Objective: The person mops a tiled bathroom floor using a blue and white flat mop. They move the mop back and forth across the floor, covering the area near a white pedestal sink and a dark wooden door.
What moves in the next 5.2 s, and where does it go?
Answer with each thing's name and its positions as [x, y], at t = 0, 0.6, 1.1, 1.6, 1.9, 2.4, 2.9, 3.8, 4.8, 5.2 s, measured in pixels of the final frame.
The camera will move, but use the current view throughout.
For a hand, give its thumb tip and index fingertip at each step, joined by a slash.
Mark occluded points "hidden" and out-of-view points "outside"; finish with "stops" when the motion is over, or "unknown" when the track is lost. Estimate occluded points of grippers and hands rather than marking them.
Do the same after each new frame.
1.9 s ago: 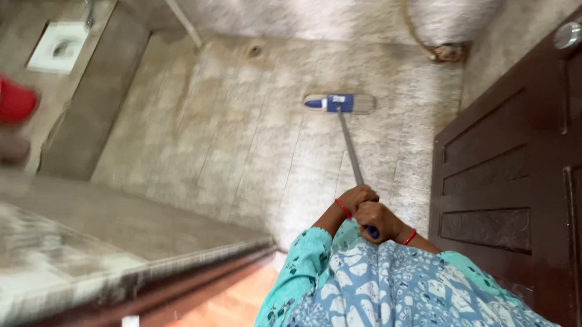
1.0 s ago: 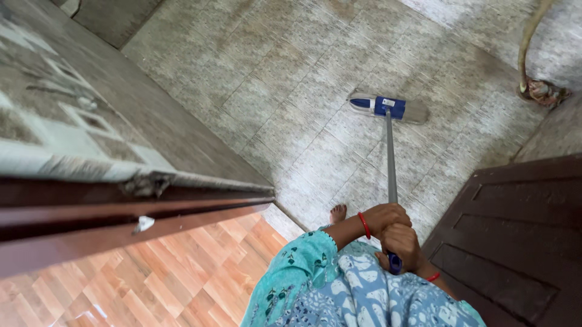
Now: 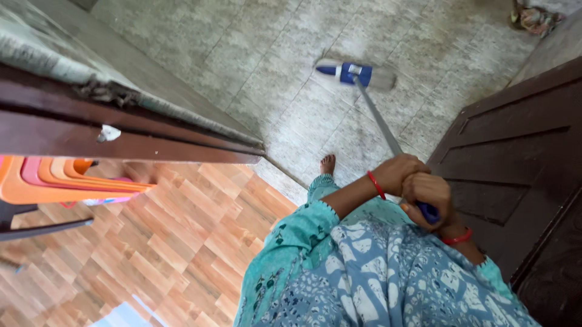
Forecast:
blue and white flat mop: [356, 75] [349, 10] [357, 5] [372, 58] [367, 6] outside [395, 54] outside [398, 32] outside
left hand: [418, 191]/[427, 173] [391, 150]/[398, 137] [377, 141]/[378, 136] [397, 189]/[402, 177] [389, 150]/[388, 143] [380, 103]/[379, 97] [414, 202]/[421, 193] [400, 124]/[398, 118] [396, 186]/[400, 176] [401, 130]/[405, 121]
right hand: [402, 203]/[415, 204] [375, 137]/[388, 138] [370, 150]/[374, 147] [384, 201]/[399, 200] [373, 158]/[386, 154] [372, 104]/[377, 100] [406, 208]/[414, 207] [386, 114]/[397, 114] [385, 177]/[396, 183] [394, 105]/[404, 112]

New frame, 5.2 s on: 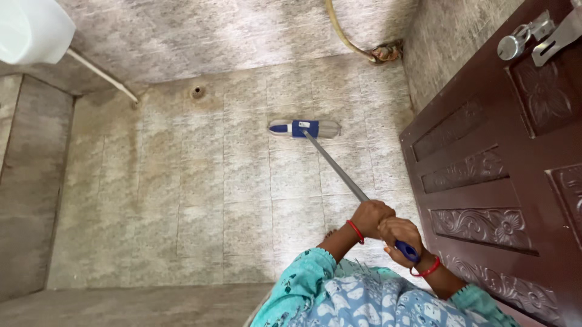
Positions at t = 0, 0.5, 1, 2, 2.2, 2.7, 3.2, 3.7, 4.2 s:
blue and white flat mop: [305, 130] [300, 127] [316, 192] [274, 140] [286, 175] [284, 181] [242, 128] [259, 164] [273, 194]
left hand: [393, 231]/[389, 221] [375, 227]/[370, 221] [427, 275]/[419, 265] [354, 233]/[348, 226] [382, 254]/[377, 246] [381, 253]/[382, 240] [327, 211]/[323, 202] [331, 242]/[327, 235] [357, 265]/[352, 253]
right hand: [382, 246]/[394, 244] [373, 255]/[380, 253] [435, 314]/[448, 316] [352, 262]/[365, 261] [388, 298]/[394, 293] [388, 284]/[398, 278] [318, 227]/[325, 221] [334, 272]/[335, 267] [342, 314]/[353, 305]

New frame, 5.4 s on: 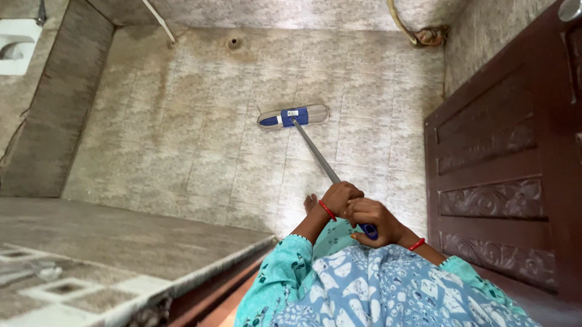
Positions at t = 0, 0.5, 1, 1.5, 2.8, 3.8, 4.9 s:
blue and white flat mop: [294, 118] [285, 112] [258, 58] [271, 106] [236, 77] [249, 131] [262, 169]
left hand: [358, 214]/[357, 202] [368, 210]/[367, 201] [308, 168]/[306, 161] [342, 204]/[340, 196] [311, 174]/[308, 171] [351, 222]/[347, 211] [371, 232]/[366, 213]
right hand: [356, 237]/[361, 228] [348, 219]/[359, 217] [297, 172]/[295, 169] [335, 225]/[341, 219] [302, 189]/[302, 184] [339, 234]/[349, 229] [368, 257]/[369, 250]

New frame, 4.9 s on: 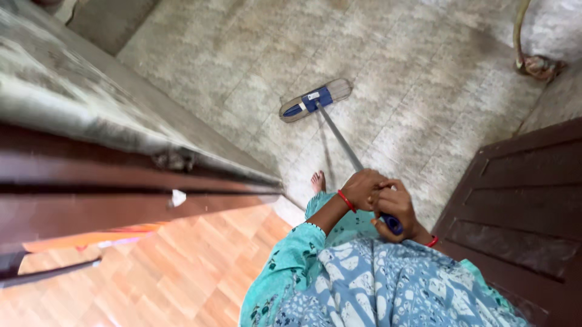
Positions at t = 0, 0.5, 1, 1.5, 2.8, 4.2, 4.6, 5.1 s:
blue and white flat mop: [316, 101] [315, 101] [305, 57] [319, 111] [336, 55] [374, 61] [375, 75] [385, 58]
left hand: [382, 210]/[386, 191] [381, 216]/[383, 203] [340, 181]/[340, 173] [388, 217]/[388, 205] [386, 161]/[389, 144] [359, 190]/[357, 183] [357, 203]/[360, 197] [354, 184]/[356, 177]
right hand: [375, 221]/[380, 216] [363, 230]/[376, 227] [327, 194]/[331, 190] [385, 237]/[392, 231] [377, 176]/[383, 172] [344, 198]/[352, 198] [335, 210]/[346, 210] [335, 197]/[341, 193]

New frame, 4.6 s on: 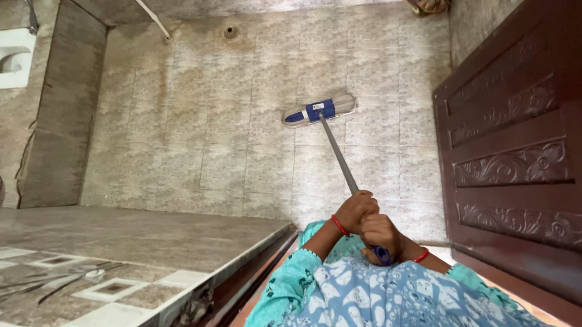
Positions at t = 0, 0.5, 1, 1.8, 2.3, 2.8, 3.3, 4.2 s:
blue and white flat mop: [320, 112] [319, 93] [323, 85] [334, 91] [341, 101] [351, 123] [351, 99] [380, 119]
left hand: [375, 222]/[373, 215] [361, 206]/[359, 199] [354, 192]/[355, 188] [361, 195]/[363, 193] [365, 216]/[369, 210] [377, 247]/[380, 241] [370, 211]/[369, 210] [407, 234]/[407, 232]
right hand: [363, 249]/[373, 243] [355, 234]/[358, 229] [350, 219]/[350, 216] [360, 224]/[362, 221] [363, 245]/[367, 240] [373, 281]/[382, 276] [366, 243]/[370, 240] [417, 272]/[422, 267]

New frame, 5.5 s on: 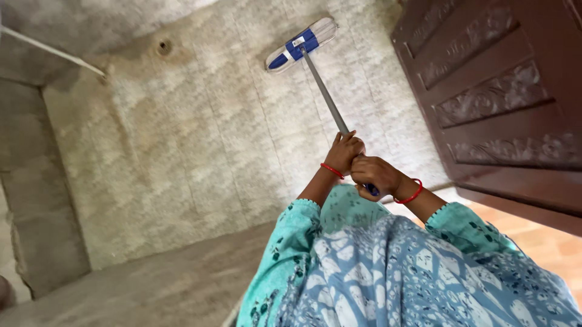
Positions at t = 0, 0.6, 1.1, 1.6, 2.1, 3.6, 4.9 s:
blue and white flat mop: [302, 46] [348, 101] [322, 32] [315, 11] [349, 97] [383, 264] [408, 289]
left hand: [362, 157]/[361, 154] [447, 230]/[449, 219] [399, 178]/[409, 166] [364, 156]/[366, 147] [401, 216]/[404, 206] outside outside
right hand: [363, 185]/[365, 182] [455, 253]/[460, 250] [396, 182]/[407, 177] [361, 170]/[365, 163] [407, 250]/[408, 246] outside outside

